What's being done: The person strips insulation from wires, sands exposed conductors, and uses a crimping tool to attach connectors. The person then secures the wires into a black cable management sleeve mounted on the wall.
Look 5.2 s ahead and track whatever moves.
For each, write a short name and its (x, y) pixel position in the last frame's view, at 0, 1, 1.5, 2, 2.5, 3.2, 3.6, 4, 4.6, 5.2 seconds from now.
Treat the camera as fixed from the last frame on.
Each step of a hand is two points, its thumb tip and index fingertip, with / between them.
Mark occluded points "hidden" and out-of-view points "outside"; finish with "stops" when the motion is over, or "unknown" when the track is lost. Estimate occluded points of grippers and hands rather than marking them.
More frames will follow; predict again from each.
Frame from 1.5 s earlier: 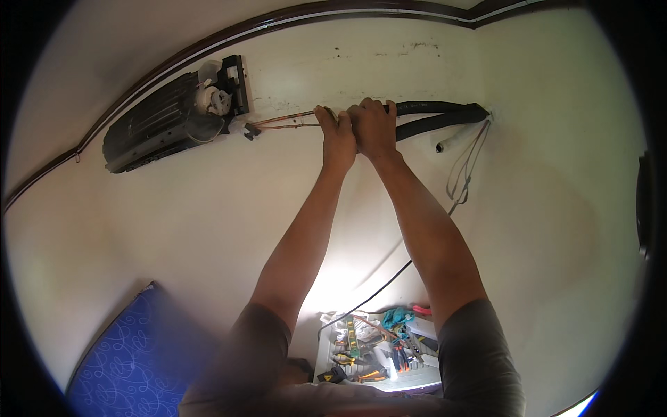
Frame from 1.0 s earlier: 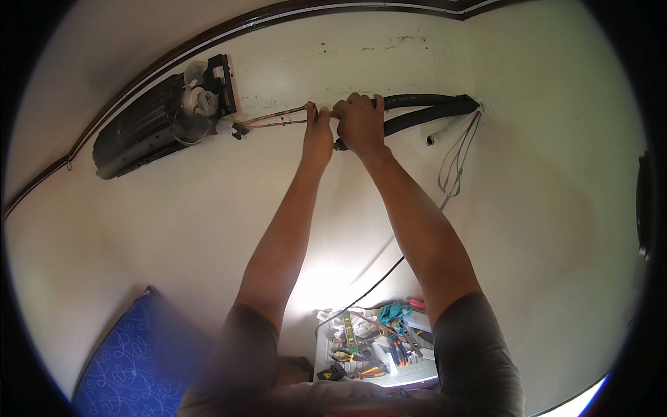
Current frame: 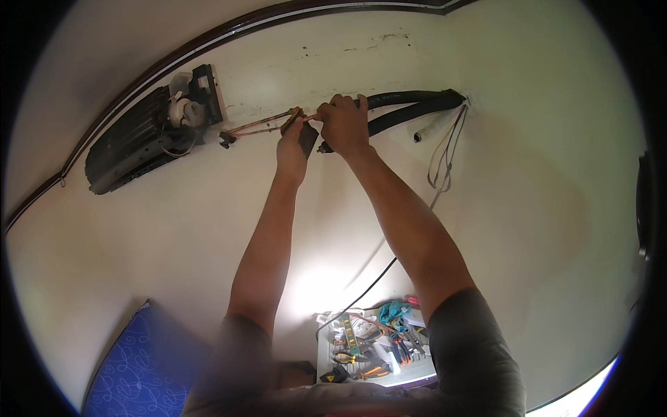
small dark sandpaper piece: (302, 132) (300, 122) (305, 121) (308, 123) (298, 116) (307, 123) (298, 120) (307, 122) (312, 139) (317, 328)
copper pipe in black foam with white lettering: (389, 98) (388, 99) (389, 99) (393, 99) (393, 97) (393, 97) (393, 97) (392, 96) (378, 100) (326, 118)
left hand: (297, 120)/(301, 114) (313, 114)/(296, 110) (314, 114)/(297, 109) (314, 114)/(293, 109) (310, 109)/(292, 109) (310, 113)/(293, 109) (309, 113)/(299, 109) (311, 111)/(299, 109) (320, 137)/(300, 125) (323, 327)/(323, 324)
right hand: (322, 114)/(321, 115) (324, 117)/(322, 118) (326, 118)/(322, 118) (324, 119)/(322, 119) (324, 119)/(320, 118) (325, 115)/(320, 115) (326, 117)/(322, 117) (324, 115)/(321, 115) (329, 115)/(329, 113) (329, 128)/(318, 97)

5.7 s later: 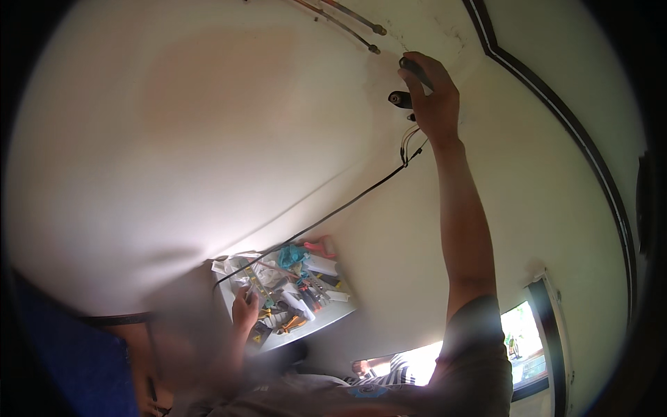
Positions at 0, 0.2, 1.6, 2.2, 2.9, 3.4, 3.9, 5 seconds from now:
metal flaring clamp bar with wing nuts: (315, 287) (315, 287) (315, 287) (315, 287) (305, 282) (340, 285) (329, 263) (366, 268)
left hand: (255, 294)/(251, 289) (259, 298)/(255, 292) (231, 312)/(222, 303) (308, 333)/(324, 334) (278, 346)/(279, 345) (302, 299)/(303, 297) (319, 248)/(322, 249) (351, 276)/(356, 279)
right hand: (403, 75)/(407, 57) (417, 75)/(421, 63) (409, 180)/(414, 160) (314, 313)/(311, 308) (308, 284)/(310, 282) (344, 290)/(337, 293) (338, 281)/(330, 281) (372, 285)/(357, 278)

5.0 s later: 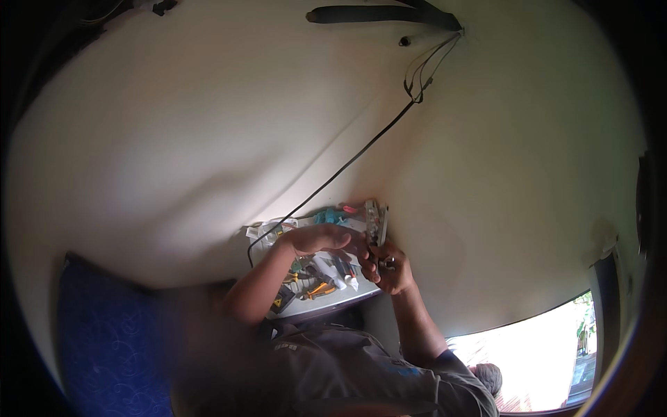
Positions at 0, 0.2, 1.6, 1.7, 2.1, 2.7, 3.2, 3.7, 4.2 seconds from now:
metal flaring clamp bar with wing nuts: (376, 226) (328, 201) (300, 37) (315, 28) (327, 24) (327, 23) (344, 12) (344, 12) (353, 17)
copper pipe in plain black foam: (386, 13) (386, 13) (393, 15) (397, 15) (392, 17) (398, 20) (409, 19) (410, 22) (409, 25)
left hand: (349, 232)/(366, 239) (304, 179)/(328, 178) (311, 49)/(303, 47) (323, 42)/(319, 37) (321, 41)/(327, 24) (320, 35)/(329, 23) (338, 27)/(339, 22) (340, 23)/(344, 22) (356, 29)/(354, 31)
right hand: (379, 246)/(363, 237) (348, 194)/(312, 208) (319, 27)/(315, 18) (323, 28)/(318, 18) (332, 23)/(327, 13) (344, 27)/(340, 17) (361, 24)/(352, 15) (369, 27)/(355, 15) (369, 34)/(354, 24)

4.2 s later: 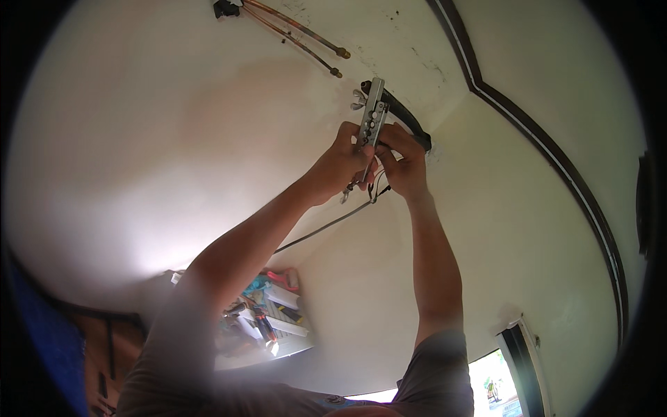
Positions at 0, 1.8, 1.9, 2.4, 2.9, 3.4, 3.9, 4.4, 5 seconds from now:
metal flaring clamp bar with wing nuts: (370, 127) (359, 149) (357, 147) (355, 141) (367, 140) (361, 139) (366, 145) (371, 149) (348, 145)
copper pipe in plain black foam: (399, 142) (401, 151) (400, 151) (391, 150) (402, 149) (402, 144) (405, 150) (404, 155) (409, 147)
left hand: (375, 146)/(368, 142) (368, 177)/(360, 140) (368, 176)/(362, 140) (366, 171)/(355, 130) (374, 169)/(362, 126) (381, 143)/(376, 144) (377, 156)/(355, 125) (371, 154)/(364, 138) (358, 153)/(358, 127)
right hand: (377, 149)/(372, 137) (369, 172)/(360, 156) (367, 170)/(359, 155) (394, 97)/(373, 110) (374, 96)/(370, 98) (366, 176)/(374, 172) (386, 144)/(390, 160) (399, 144)/(392, 145) (359, 160)/(363, 139)

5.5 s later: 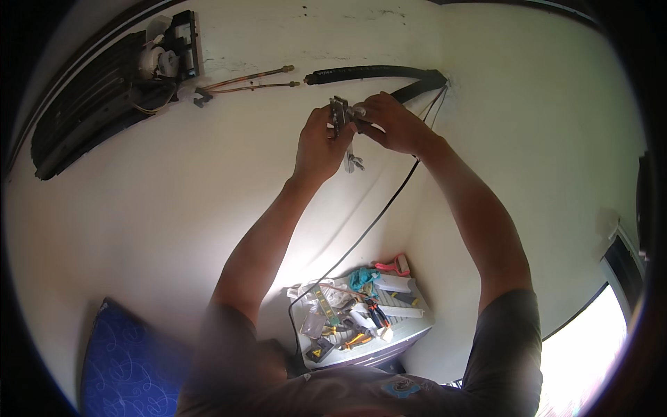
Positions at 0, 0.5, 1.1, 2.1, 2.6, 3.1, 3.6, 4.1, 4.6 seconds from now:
copper pipe in plain black foam: (401, 95) (396, 98) (389, 99) (388, 101) (384, 103) (387, 101) (389, 99) hidden hidden
left hand: (352, 126)/(340, 108) (347, 126)/(337, 105) (353, 124)/(340, 104) (353, 120)/(344, 103) (352, 118)/(344, 103) (352, 121)/(345, 107) (352, 118)/(342, 100) (346, 116)/(342, 100) (340, 108)/(340, 104)
right hand: (359, 129)/(353, 119) (355, 127)/(346, 102) (372, 135)/(357, 107) (402, 136)/(372, 115) (388, 113)/(367, 104) (408, 108)/(402, 95) (404, 160)/(380, 175) (348, 119)/(354, 97) (336, 110)/(355, 91)

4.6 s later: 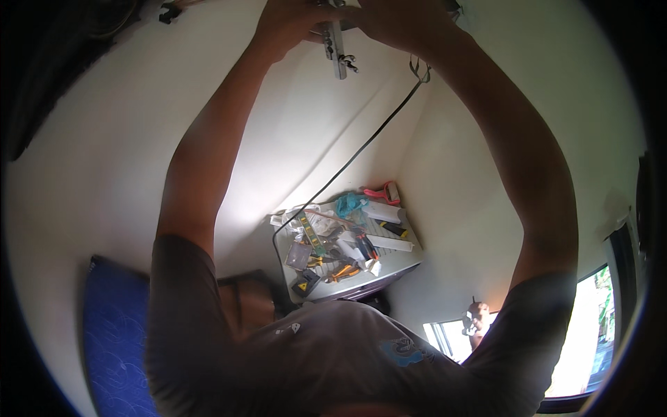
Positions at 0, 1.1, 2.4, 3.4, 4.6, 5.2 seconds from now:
copper pipe in plain black foam: hidden (369, 16) (402, 11) (409, 1) (393, 9) (395, 9)
left hand: (335, 10)/(335, 8) (324, 2)/(324, 13) (321, 9)/(329, 26) outside/(330, 3) (329, 0)/(341, 4) outside/(342, 4)
right hand: (330, 5)/outside (340, 32)/(334, 27) (340, 35)/(335, 28) (357, 21)/(340, 13) outside outside

